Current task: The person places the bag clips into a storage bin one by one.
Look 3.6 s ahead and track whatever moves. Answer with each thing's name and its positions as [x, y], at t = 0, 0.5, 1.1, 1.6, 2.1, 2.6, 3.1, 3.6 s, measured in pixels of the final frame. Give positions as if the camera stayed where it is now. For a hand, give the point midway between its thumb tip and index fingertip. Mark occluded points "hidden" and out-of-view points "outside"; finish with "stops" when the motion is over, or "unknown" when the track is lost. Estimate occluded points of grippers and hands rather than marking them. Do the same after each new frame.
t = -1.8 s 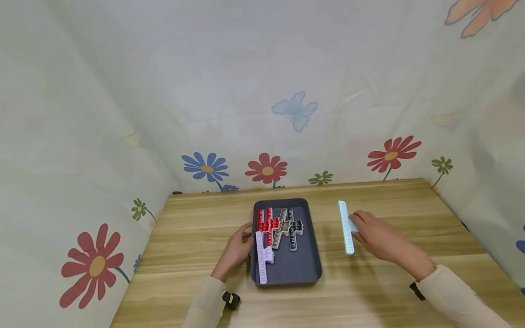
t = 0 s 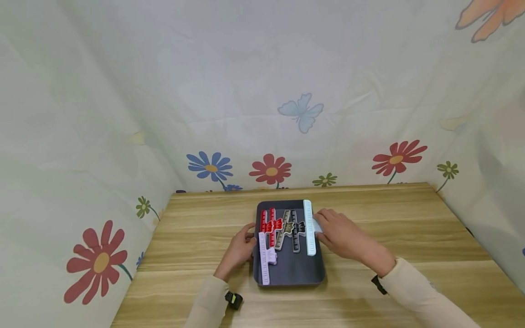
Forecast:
light blue bag clip: [310, 228] [301, 231] [290, 241] [286, 249] [284, 254] [282, 257] stops
right hand: [308, 223] [299, 227] [288, 237] [284, 243] [281, 248] [280, 252] [278, 253] [282, 239]

